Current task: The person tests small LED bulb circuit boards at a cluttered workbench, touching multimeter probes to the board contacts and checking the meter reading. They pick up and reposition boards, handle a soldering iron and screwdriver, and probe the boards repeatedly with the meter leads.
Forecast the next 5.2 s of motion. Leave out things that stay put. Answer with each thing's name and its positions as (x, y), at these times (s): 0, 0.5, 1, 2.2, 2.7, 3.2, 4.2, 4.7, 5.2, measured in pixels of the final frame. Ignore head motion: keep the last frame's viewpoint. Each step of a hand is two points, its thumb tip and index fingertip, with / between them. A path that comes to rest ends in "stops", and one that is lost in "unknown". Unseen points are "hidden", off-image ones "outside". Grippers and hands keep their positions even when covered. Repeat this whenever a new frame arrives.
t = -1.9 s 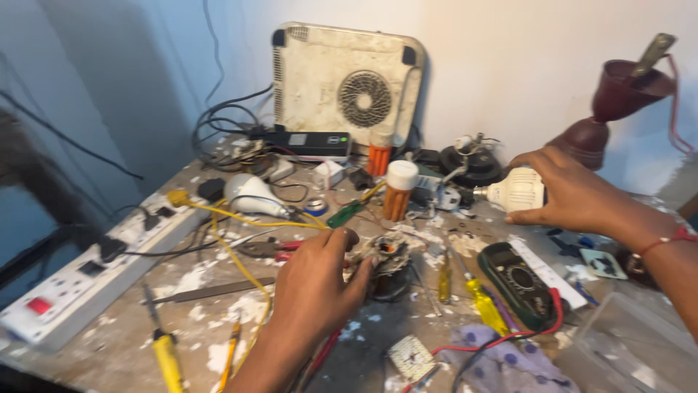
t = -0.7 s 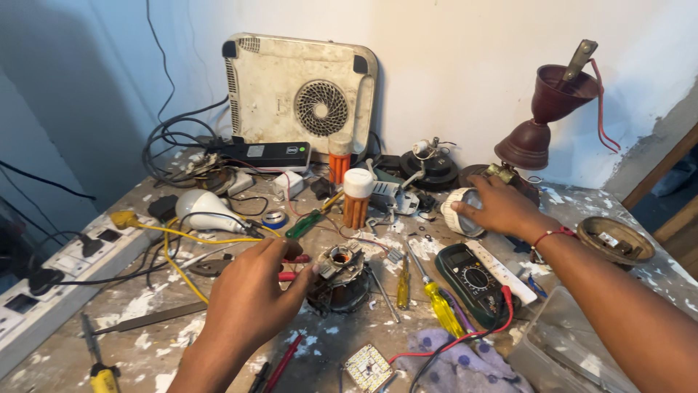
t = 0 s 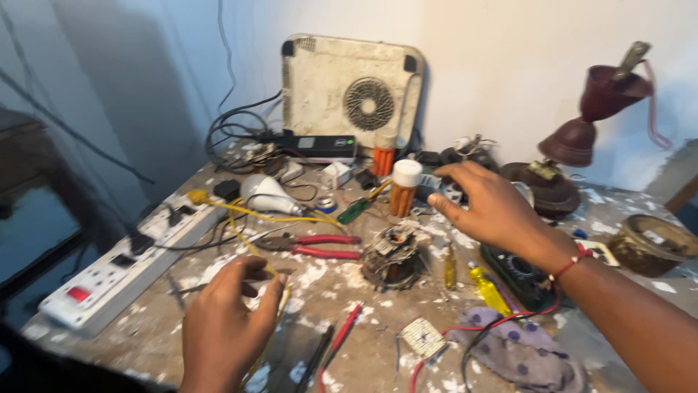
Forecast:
yellow soldering iron: (195, 331) (191, 333) (191, 335) (212, 345) (207, 335) stops
small gold precision screwdriver: (259, 333) (259, 333) (259, 333) (250, 359) (284, 288) (458, 233) (465, 260) (454, 279) (461, 285)
left hand: (280, 281)/(261, 267) (203, 332)/(174, 335) (206, 338)/(175, 346) (199, 327)/(187, 344) (193, 325)/(175, 327) (328, 314)/(319, 295) (358, 314)/(356, 297) stops
right hand: (433, 200)/(439, 175) (269, 322)/(276, 298) (248, 315)/(259, 293) (264, 346)/(250, 344) (301, 288)/(292, 277) (461, 237)/(462, 228) (470, 269)/(479, 240) (453, 300)/(448, 278) (446, 307)/(444, 285)

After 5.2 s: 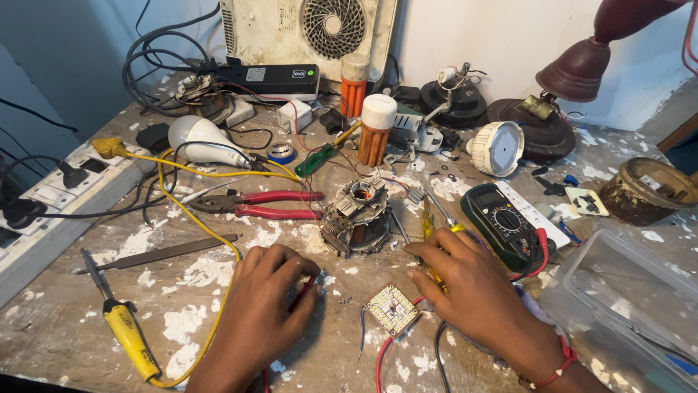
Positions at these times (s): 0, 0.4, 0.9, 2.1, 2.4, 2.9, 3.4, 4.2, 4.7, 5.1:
small gold precision screwdriver: (433, 274) (423, 260) (423, 260) (407, 252) (405, 253) (410, 249) (410, 248) (421, 242) (414, 293) (490, 295)
left hand: (314, 294)/(310, 275) (321, 296)/(308, 277) (347, 308)/(330, 293) (396, 339)/(371, 294) (396, 340)/(372, 294) (396, 341)/(373, 291) (397, 339)/(372, 291) (395, 338)/(371, 289) (399, 326)/(371, 299) (401, 330)/(375, 301)
right hand: (415, 277)/(414, 251) (410, 303)/(407, 274) (433, 260)/(458, 249) (418, 264)/(428, 230) (418, 263)/(430, 230) (417, 272)/(427, 237) (420, 268)/(429, 233) (432, 255)/(445, 224) (456, 287)/(468, 269) (455, 292)/(454, 278)

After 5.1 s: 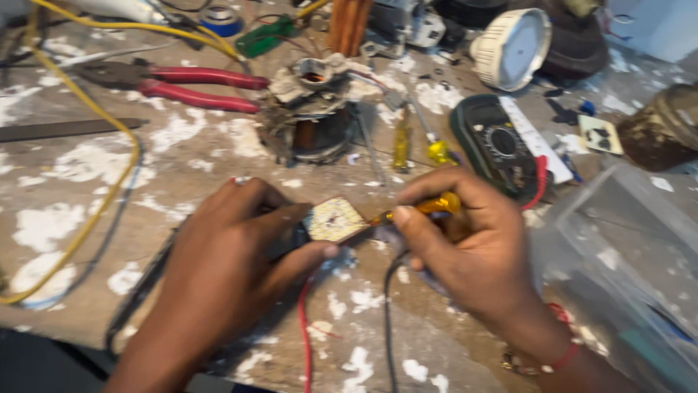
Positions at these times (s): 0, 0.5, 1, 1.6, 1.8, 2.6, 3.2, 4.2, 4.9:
small gold precision screwdriver: (414, 210) (493, 192) (431, 198) (375, 193) (372, 195) (370, 196) (366, 196) (370, 193) (374, 193)
right hand: (403, 219)/(405, 202) (404, 211)/(408, 198) (389, 222)/(387, 212) (392, 219)/(384, 209) (392, 220)/(382, 210) (398, 218)/(387, 210) (399, 218)/(390, 210) stops

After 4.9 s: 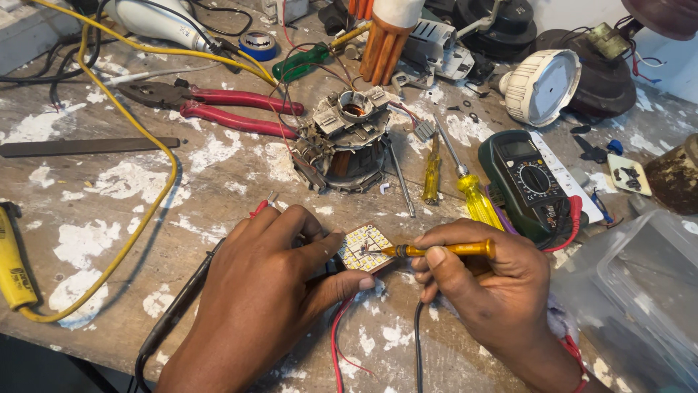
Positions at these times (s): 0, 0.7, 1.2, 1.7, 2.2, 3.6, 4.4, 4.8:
small gold precision screwdriver: (438, 250) (439, 232) (378, 235) (370, 226) (424, 247) stops
square LED circuit board: (365, 249) (365, 256) (359, 263) (366, 267) (370, 262) (359, 260) (366, 262) (362, 257)
left hand: (364, 289)/(336, 246) (361, 298)/(336, 239) (349, 298)/(326, 263) (344, 292)/(327, 265) (347, 288)/(332, 254) (355, 299)/(320, 247) (355, 299)/(343, 227) (351, 295)/(337, 221)
right hand: (435, 252)/(422, 245) (419, 251)/(405, 231) (380, 266)/(364, 247) (373, 259)/(363, 242) (426, 252)/(423, 233) (440, 211)/(419, 191) (440, 217)/(438, 190) (431, 223)/(427, 209)

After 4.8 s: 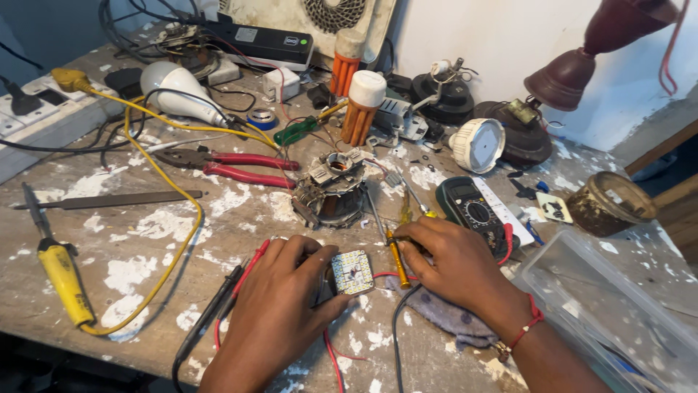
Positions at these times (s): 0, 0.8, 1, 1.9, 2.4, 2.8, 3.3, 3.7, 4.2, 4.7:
red multimeter probe: (256, 258) (256, 258) (258, 263) (263, 280) (330, 263) (362, 245) (395, 257) (428, 260) (419, 247) (394, 261)
black multimeter probe: (219, 297) (219, 297) (219, 297) (241, 290) (297, 270) (317, 265) (309, 264) (312, 258) (294, 253) (298, 285)
left hand: (346, 302)/(332, 246) (354, 320)/(334, 262) (329, 308)/(309, 258) (246, 309)/(227, 307) (302, 291)/(297, 299) (311, 285)/(316, 288) (311, 261)/(308, 256) (295, 249)/(317, 246) (310, 265)/(316, 239) (312, 295)/(316, 276)
right hand: (403, 246)/(400, 237) (402, 252)/(402, 240) (399, 254)/(400, 245) (390, 260)/(391, 249) (344, 303)/(320, 258) (345, 305)/(333, 266) (378, 293)/(368, 262) (404, 259)/(412, 239) (419, 249)/(410, 240) (393, 264)/(386, 260)

